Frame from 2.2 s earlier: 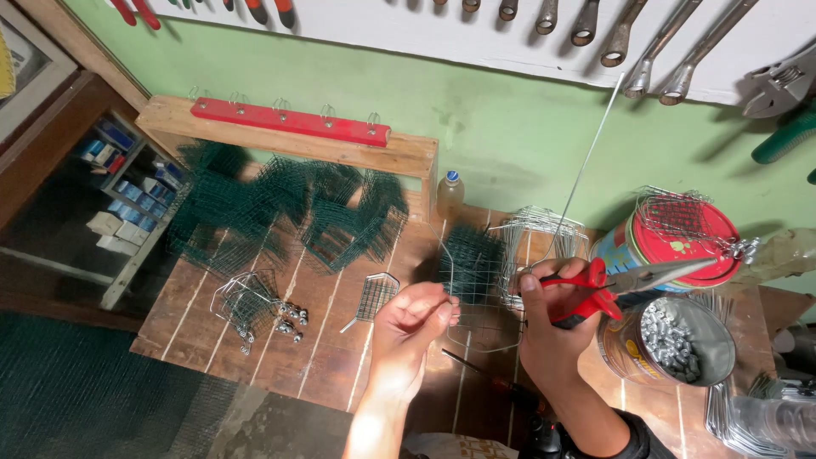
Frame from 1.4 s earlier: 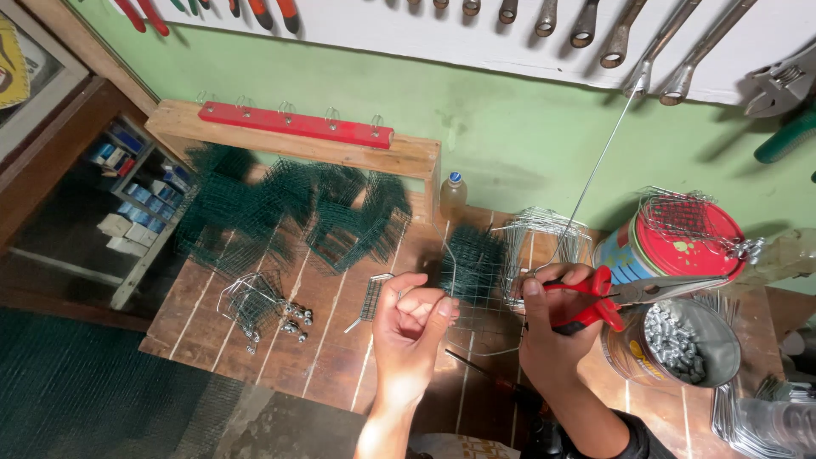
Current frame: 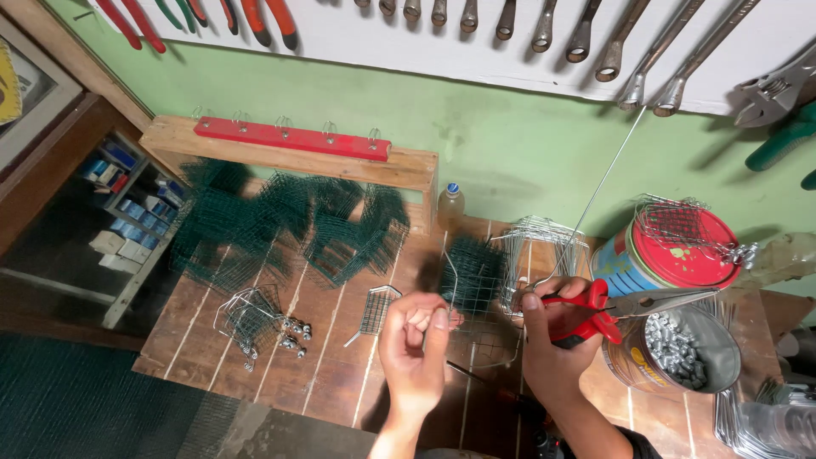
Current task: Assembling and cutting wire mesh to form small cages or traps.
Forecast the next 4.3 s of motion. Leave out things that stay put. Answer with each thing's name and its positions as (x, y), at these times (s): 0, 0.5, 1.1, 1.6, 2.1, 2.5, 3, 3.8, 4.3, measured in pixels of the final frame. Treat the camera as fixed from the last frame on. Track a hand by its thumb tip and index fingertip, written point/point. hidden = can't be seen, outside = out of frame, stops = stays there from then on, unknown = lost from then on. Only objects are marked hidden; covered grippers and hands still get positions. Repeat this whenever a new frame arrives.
red-handled long-nose pliers: (604, 310) (603, 319) (602, 313) (592, 318) (583, 314) (576, 340) (570, 322) (564, 318) (561, 328)
bent wire frame with mesh: (487, 319) (486, 325) (488, 320) (482, 323) (478, 324) (472, 333) (478, 332) (473, 338) (470, 340)
left hand: (442, 315)/(436, 301) (455, 306)/(457, 296) (455, 302)/(459, 301) (452, 299)/(450, 297) (445, 305)/(445, 301) (438, 310)/(438, 307) (442, 313)/(449, 312) (438, 316)/(435, 310) (436, 324)/(445, 317)
right hand: (526, 301)/(563, 292) (521, 305)/(560, 299) (523, 302)/(560, 294) (515, 308)/(549, 301) (513, 311)/(541, 300) (508, 328)/(539, 319) (509, 317)/(534, 308) (507, 318)/(528, 307) (506, 325)/(525, 313)

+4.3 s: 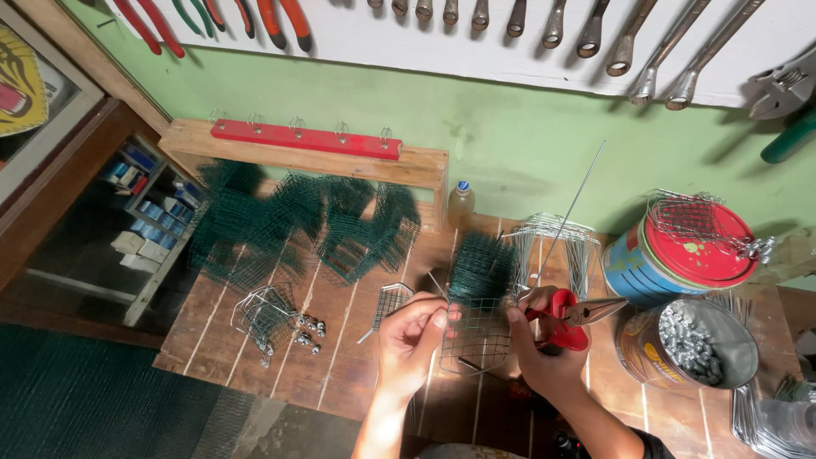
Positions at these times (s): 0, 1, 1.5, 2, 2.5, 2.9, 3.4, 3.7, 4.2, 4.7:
red-handled long-nose pliers: (569, 319) (563, 330) (548, 335) (559, 317) (550, 298) (538, 291) (506, 344) (521, 367) (523, 362) hidden
bent wire frame with mesh: (478, 331) (477, 342) (472, 348) (483, 350) (483, 340) (479, 337) (398, 332) (357, 329) (371, 328) (423, 360)
left hand: (444, 316)/(453, 309) (444, 308)/(450, 311) (440, 304)/(443, 315) (445, 325)/(454, 324) (446, 316)/(459, 318) (451, 320)/(452, 315) (371, 327)/(373, 323) (332, 342)/(330, 333) (348, 342)/(343, 332) (379, 354)/(381, 329)
right hand: (513, 317)/(533, 304) (504, 337)/(524, 321) (498, 341)/(514, 328) (512, 327)/(526, 317) (506, 318)/(520, 300) (504, 311)/(513, 295) (508, 365)/(502, 339) (531, 382)/(526, 352) (543, 380)/(521, 337) (448, 344)/(427, 321)

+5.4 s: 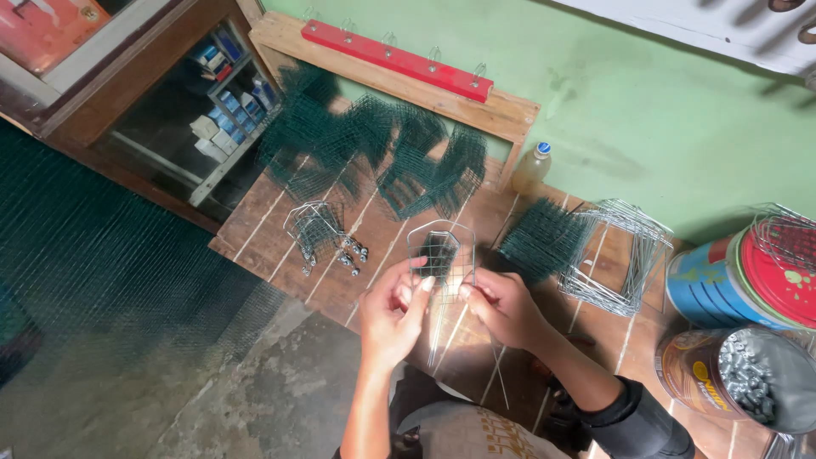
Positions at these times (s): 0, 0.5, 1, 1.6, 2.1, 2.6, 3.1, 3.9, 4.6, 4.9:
bent wire frame with mesh: (441, 265) (451, 266) (449, 255) (453, 258) (452, 256) (455, 248) (460, 241) (481, 244) (490, 253) (493, 256)
left hand: (429, 283)/(423, 261) (444, 276)/(421, 241) (441, 247)/(428, 223) (441, 249)/(434, 228) (440, 243)/(436, 232) (445, 253)/(442, 233) (440, 239)/(443, 232) (458, 251)/(461, 244) (462, 264)/(466, 251) (465, 269)/(468, 255)
right hand: (466, 292)/(468, 298) (473, 273)/(490, 292) (462, 253)/(475, 271) (464, 246)/(468, 260) (469, 246)/(465, 256) (470, 248)/(472, 260) (473, 246)/(473, 251) (510, 260)/(507, 261) (521, 269)/(516, 271) (523, 272)/(519, 274)

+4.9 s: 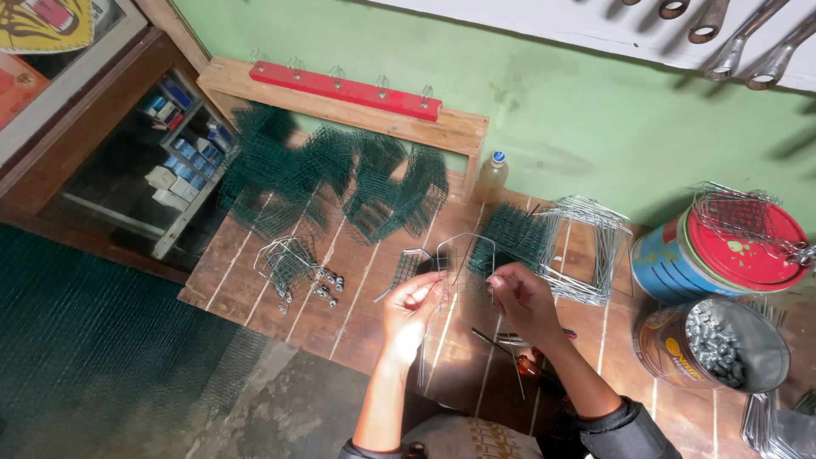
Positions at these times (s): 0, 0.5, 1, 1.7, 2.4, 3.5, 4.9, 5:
bent wire frame with mesh: (465, 270) (488, 298) (506, 304) (514, 301) (475, 277) (404, 261) (412, 265) (411, 265)
left hand: (440, 288)/(441, 273) (465, 310)/(461, 295) (493, 326)/(474, 273) (497, 305)/(489, 273) (451, 282)/(440, 259) (381, 288)/(378, 272) (381, 287)/(386, 278) (382, 288)/(387, 280)
right hand: (496, 282)/(492, 284) (500, 313)/(519, 320) (532, 309)/(541, 326) (547, 305)/(543, 318) (507, 295)/(501, 298) (428, 304)/(431, 306) (431, 301)/(434, 297) (426, 300)/(433, 291)

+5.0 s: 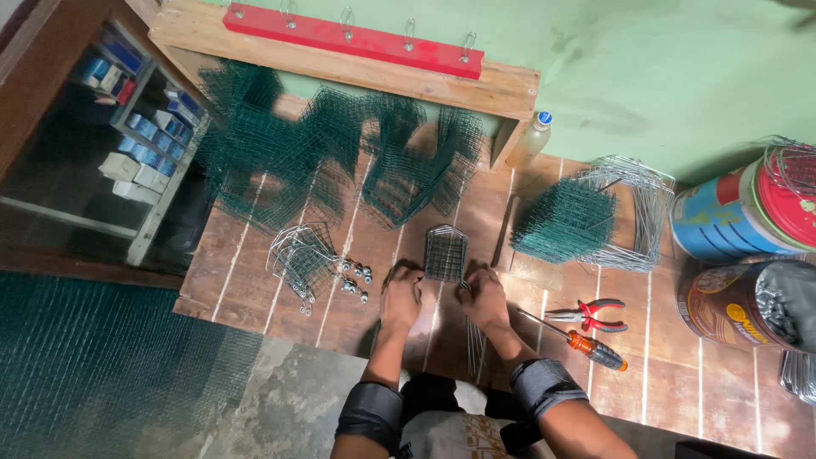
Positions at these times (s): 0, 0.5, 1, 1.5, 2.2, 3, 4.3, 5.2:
left hand: (416, 283)/(421, 274) (420, 284)/(422, 273) (423, 285)/(422, 277) (425, 287)/(423, 275) (421, 285)/(418, 285) (425, 282)/(418, 284) (434, 268)/(427, 243) (430, 287)/(438, 225)
right hand: (464, 291)/(472, 281) (462, 294)/(471, 291) (464, 292)/(469, 286) (460, 293)/(470, 288) (460, 290)/(466, 282) (457, 288)/(468, 280) (461, 277)/(476, 243) (459, 293)/(457, 232)

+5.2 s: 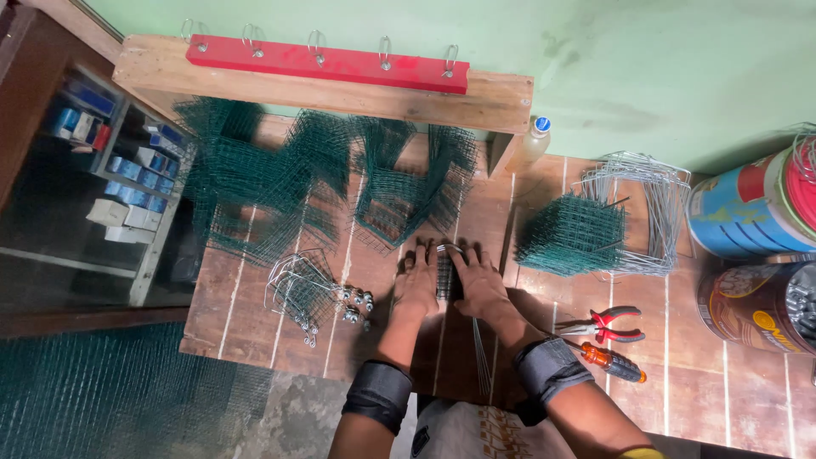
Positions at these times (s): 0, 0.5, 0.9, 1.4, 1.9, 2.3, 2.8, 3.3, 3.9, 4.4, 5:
left hand: (429, 305)/(430, 239) (435, 309)/(431, 241) (428, 306)/(428, 242) (432, 305)/(428, 242) (436, 302)/(430, 240) (432, 300)/(430, 241) (437, 307)/(430, 237) (430, 312)/(408, 256) (422, 329)/(414, 311) (444, 330)/(440, 301) (703, 382)/(719, 369)
right hand: (459, 309)/(452, 245) (459, 309)/(452, 246) (455, 308)/(453, 244) (456, 307)/(455, 244) (456, 305)/(458, 246) (455, 308)/(463, 248) (456, 303)/(467, 247) (460, 313)/(480, 248) (474, 335)/(492, 335) (517, 352)/(527, 345) (797, 411)/(802, 396)

